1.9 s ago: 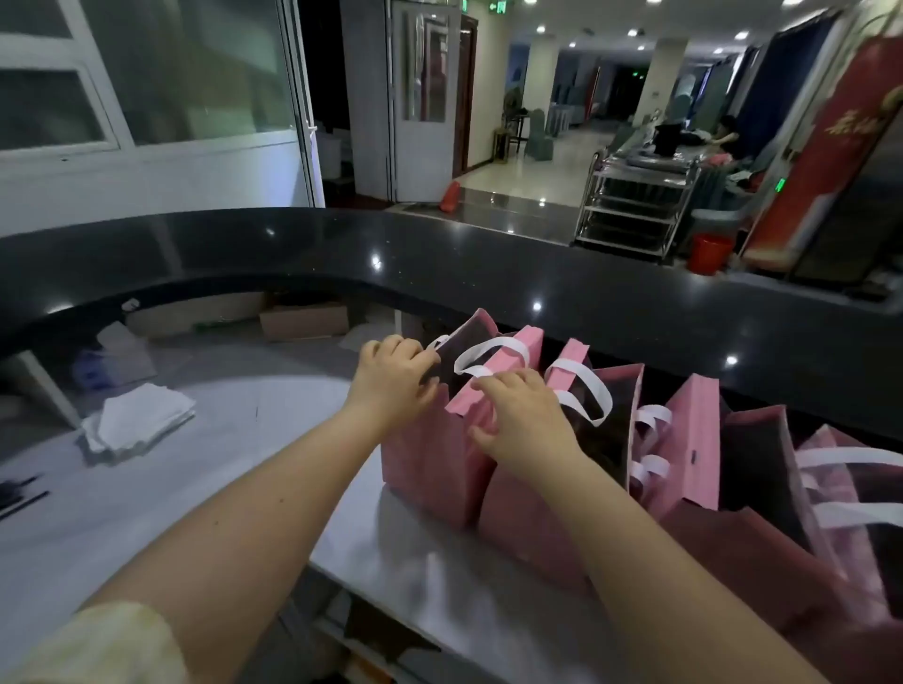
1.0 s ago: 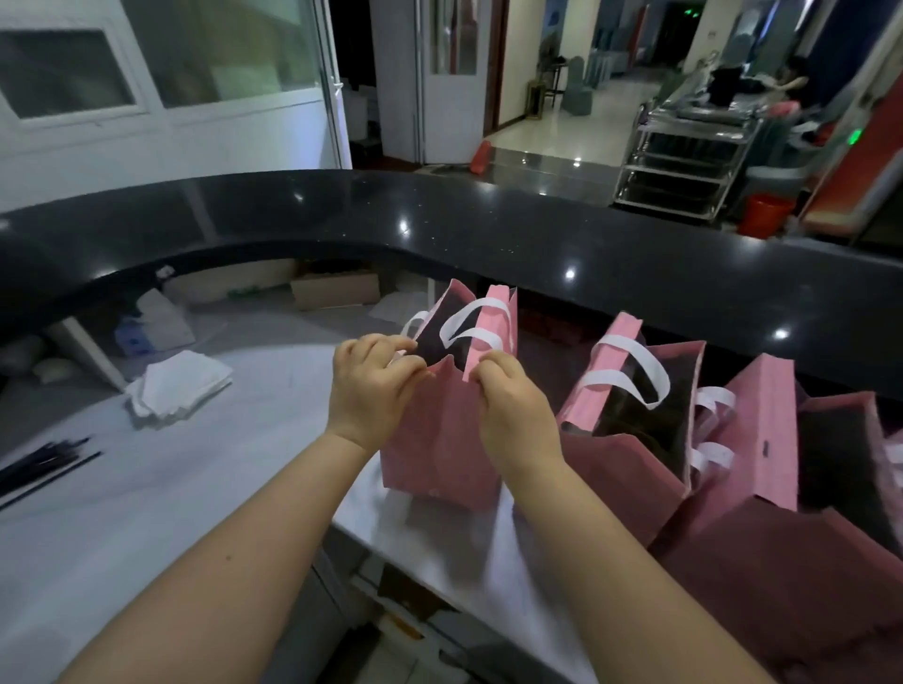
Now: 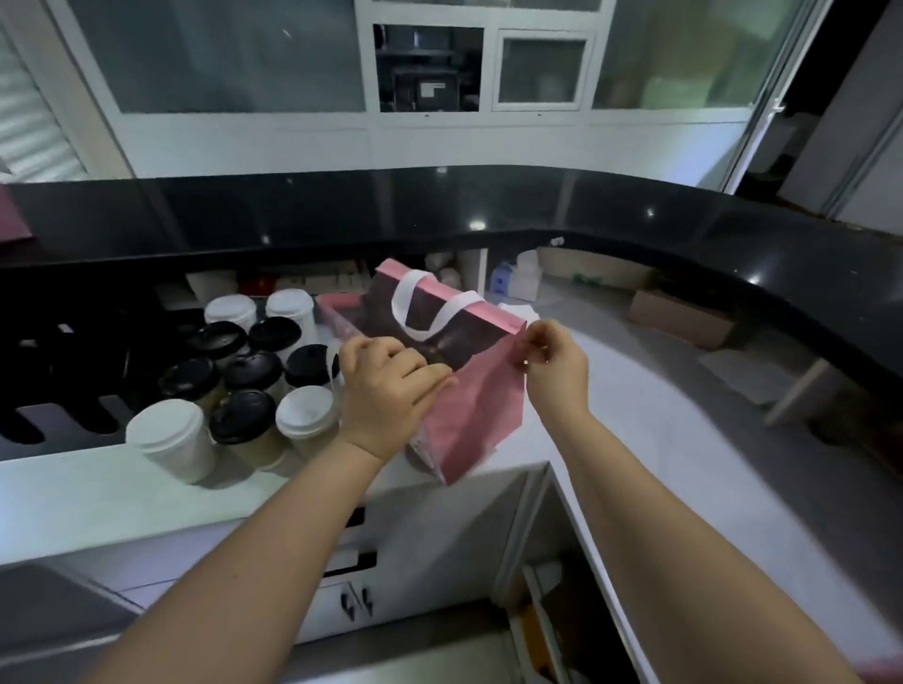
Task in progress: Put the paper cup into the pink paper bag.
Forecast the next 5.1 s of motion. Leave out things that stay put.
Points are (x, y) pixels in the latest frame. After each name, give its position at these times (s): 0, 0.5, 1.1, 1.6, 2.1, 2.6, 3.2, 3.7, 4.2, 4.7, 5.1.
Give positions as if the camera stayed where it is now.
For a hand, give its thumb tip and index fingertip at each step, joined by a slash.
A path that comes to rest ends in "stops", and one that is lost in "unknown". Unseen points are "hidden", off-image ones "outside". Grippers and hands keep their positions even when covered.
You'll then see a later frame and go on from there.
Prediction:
pink paper bag with cat print: (444, 374) (404, 361) (385, 347) (390, 328) (383, 320) (393, 314) stops
paper cup with white lid: (309, 420) (309, 420) (309, 420) (309, 420) (309, 420) (309, 420) (295, 420) (284, 376) (356, 239) (415, 251) (417, 238)
left hand: (450, 364)/(439, 363) (375, 337)/(373, 316) (337, 309)/(336, 290) (358, 320)/(352, 307) (347, 325)/(342, 303) (262, 399)/(257, 387) (248, 429)/(244, 414) (241, 380)/(237, 355) (327, 263)/(328, 238) (378, 302)/(381, 282) (382, 311)/(382, 270)
right hand: (541, 367)/(518, 349) (486, 330)/(501, 312) (451, 360)/(446, 335) (464, 338)/(482, 283) (430, 307)/(410, 277) (287, 408)/(275, 375) (288, 441)/(285, 392) (276, 395)/(266, 339) (355, 254)/(343, 191) (405, 263)/(415, 211) (403, 257)/(418, 200)

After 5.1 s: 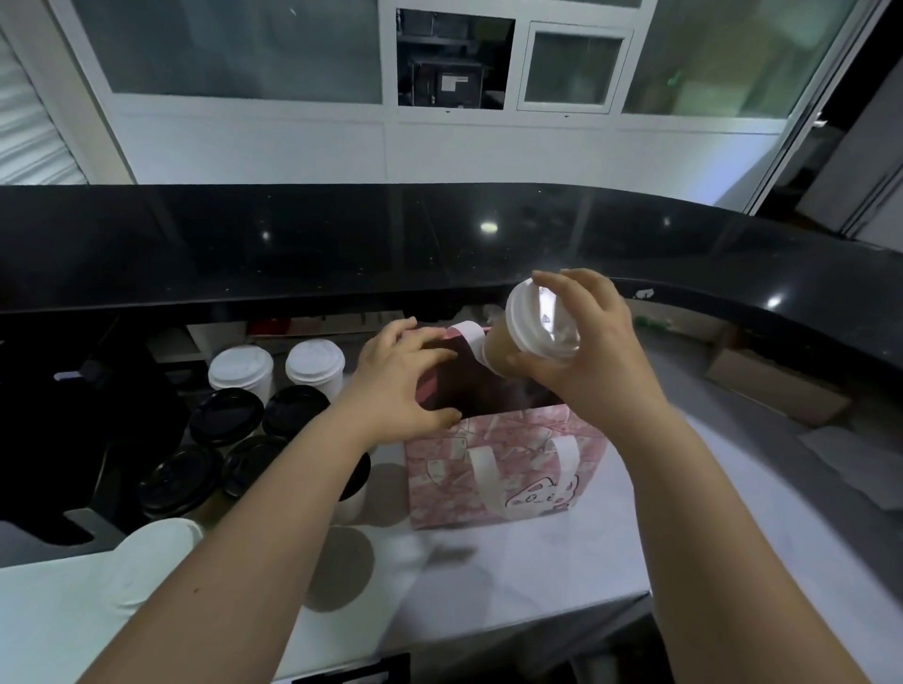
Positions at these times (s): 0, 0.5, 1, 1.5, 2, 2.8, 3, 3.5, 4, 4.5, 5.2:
pink paper bag with cat print: (497, 444) (512, 432) (504, 433) (504, 446) (509, 449) (513, 454) (511, 453) (502, 446) stops
paper cup with white lid: (529, 331) (532, 326) (536, 393) (500, 421) (464, 446) (487, 450) stops
paper cup with black lid: (259, 551) (259, 551) (259, 551) (259, 551) (259, 551) (259, 551) (259, 551) (259, 551) (259, 551) (245, 572) (243, 606)
left hand: (459, 412)/(454, 348) (471, 410)/(457, 317) (488, 435)/(462, 315) (478, 482)/(472, 347) (475, 505)/(453, 364) (481, 479)/(445, 359) (476, 446)/(445, 350) (433, 391)/(424, 357) (240, 535)/(227, 493) (184, 658)/(162, 610) (210, 660)/(190, 603)
right hand: (506, 356)/(532, 276) (513, 355)/(535, 274) (517, 428)/(517, 347) (507, 437)/(493, 383) (458, 482)/(452, 403) (458, 483)/(441, 426) (468, 448)/(453, 408) (480, 401)/(462, 376) (298, 522)/(268, 483) (239, 610)/(237, 539) (248, 644)/(228, 543)

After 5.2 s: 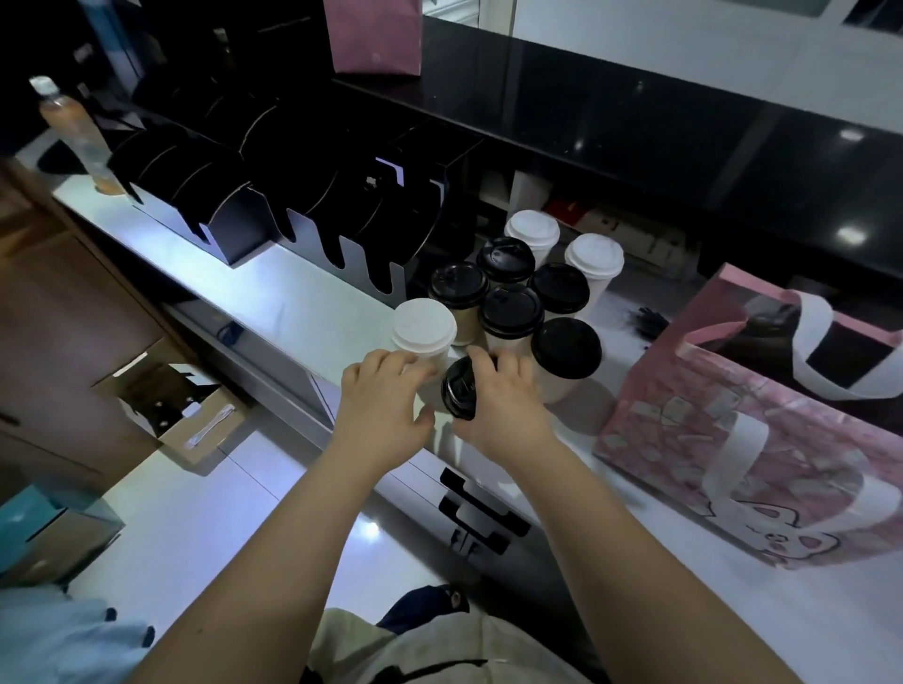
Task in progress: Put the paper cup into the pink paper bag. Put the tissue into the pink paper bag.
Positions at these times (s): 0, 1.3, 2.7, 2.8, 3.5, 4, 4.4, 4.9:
pink paper bag with cat print: (762, 423) (762, 423) (771, 426) (777, 429) (777, 442) (766, 451) (754, 424) (754, 424)
paper cup with black lid: (463, 389) outside (828, 457) (834, 459) (784, 469) (787, 494) stops
left hand: (428, 406)/(434, 363) (867, 369)/(890, 353) (782, 487)/(852, 356) (784, 488)/(853, 354) (817, 483)/(857, 345) (815, 496)/(865, 351) (864, 379)/(886, 343) outside
right hand: (450, 417)/(473, 342) outside (814, 490)/(862, 401) (819, 485)/(879, 403) (761, 486)/(821, 425) (739, 488)/(825, 417) (898, 431)/outside outside

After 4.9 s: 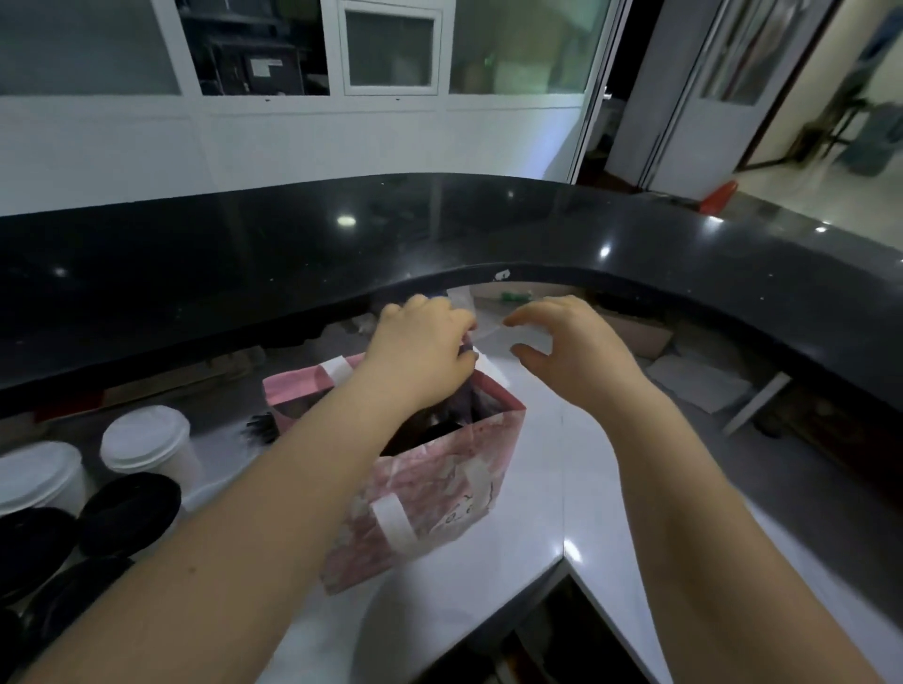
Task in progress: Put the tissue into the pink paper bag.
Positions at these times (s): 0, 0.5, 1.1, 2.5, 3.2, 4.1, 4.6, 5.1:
white tissue: hidden (475, 369) (475, 369) (459, 379) (472, 367) (451, 273) (380, 401) (396, 407)
left hand: (474, 345)/(470, 322) (485, 298)/(490, 281) (456, 351)/(469, 339) (439, 357)/(451, 344) (445, 346)/(457, 328) (415, 294)/(416, 266) (341, 411)/(341, 381) (383, 459)/(335, 364)
right hand: (513, 343)/(505, 318) (519, 307)/(507, 287) (485, 359)/(473, 352) (467, 368)/(448, 357) (484, 362)/(471, 348) (480, 278)/(472, 266) (426, 374)/(401, 374) (404, 375)/(381, 377)

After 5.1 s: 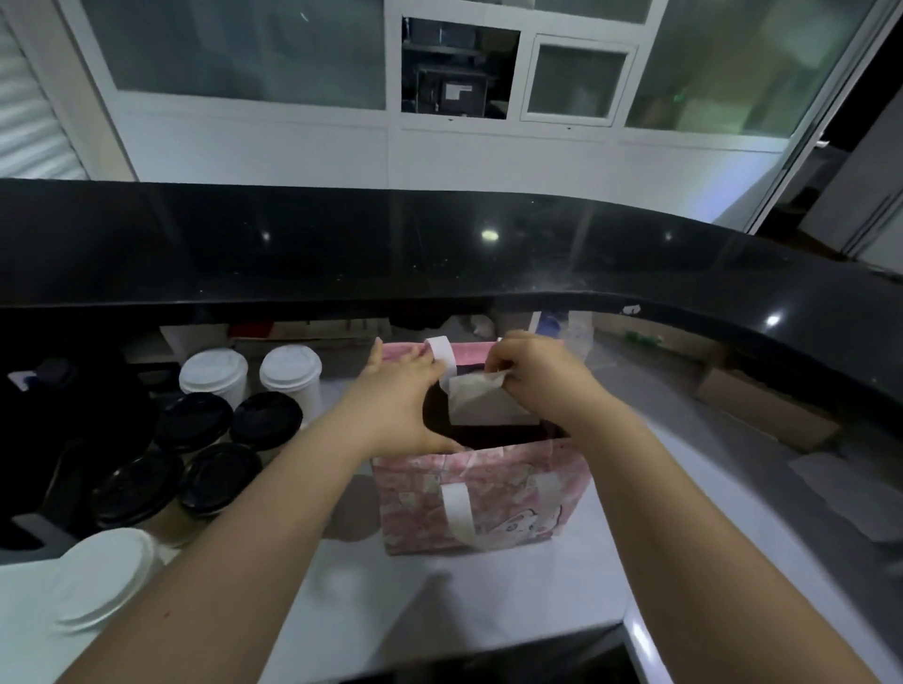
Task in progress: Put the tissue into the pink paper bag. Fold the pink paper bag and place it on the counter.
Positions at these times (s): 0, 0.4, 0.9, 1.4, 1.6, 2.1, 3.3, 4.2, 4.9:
white tissue: (488, 399) (469, 411) (451, 421) hidden hidden hidden hidden hidden hidden
left hand: (464, 443)/(446, 347) (472, 454)/(436, 341) (377, 392)/(372, 361) (406, 458)/(402, 443) (389, 458)/(396, 450) (372, 455)/(383, 441) (410, 431)/(384, 386) (404, 427)/(395, 407) (407, 428)/(395, 404)
right hand: (504, 375)/(482, 371) (485, 392)/(469, 369) (607, 413)/(591, 385) (562, 443)/(549, 438) (554, 441)/(541, 438) (554, 436)/(558, 444) (538, 417)/(560, 386) (525, 366)/(519, 367) (464, 397)/(446, 383)

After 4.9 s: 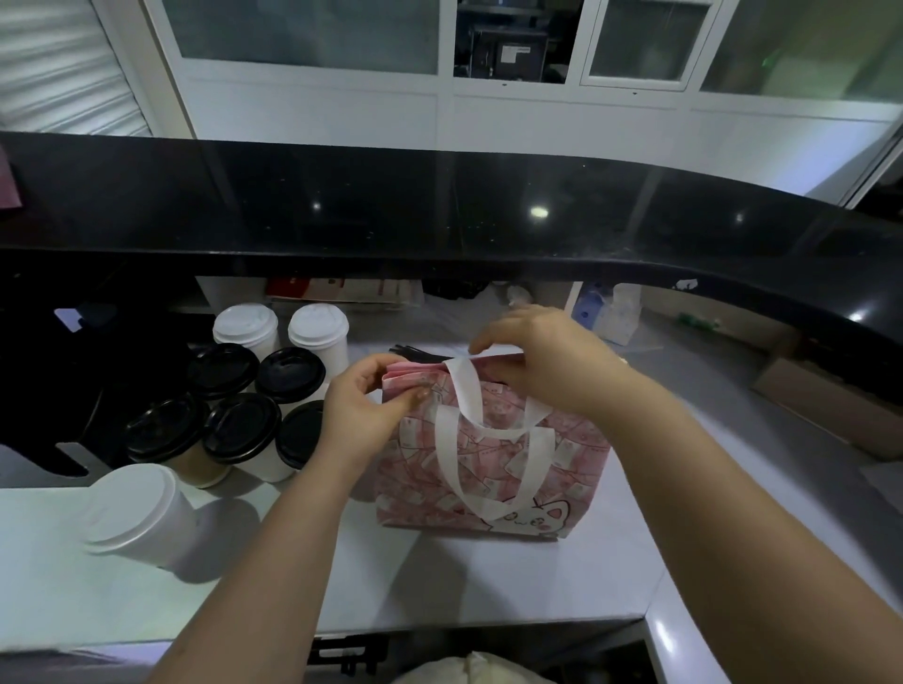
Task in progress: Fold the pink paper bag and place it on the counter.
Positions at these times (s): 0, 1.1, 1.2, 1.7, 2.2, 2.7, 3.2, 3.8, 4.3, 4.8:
left hand: (426, 390)/(414, 364) (433, 401)/(413, 361) (433, 405)/(410, 360) (422, 392)/(415, 367) (423, 393)/(418, 367) (417, 389)/(408, 358) (392, 389)/(404, 368) (404, 383)/(400, 353) (444, 366)/(436, 339) (464, 372)/(468, 373)
right hand: (486, 360)/(468, 344) (480, 318)/(492, 319) (476, 312)/(488, 313) (498, 338)/(504, 314) (569, 429)/(564, 398) (555, 392)/(581, 383) (571, 391)/(561, 375) (555, 386)/(563, 362) (547, 360)/(543, 340) (508, 378)/(500, 375)

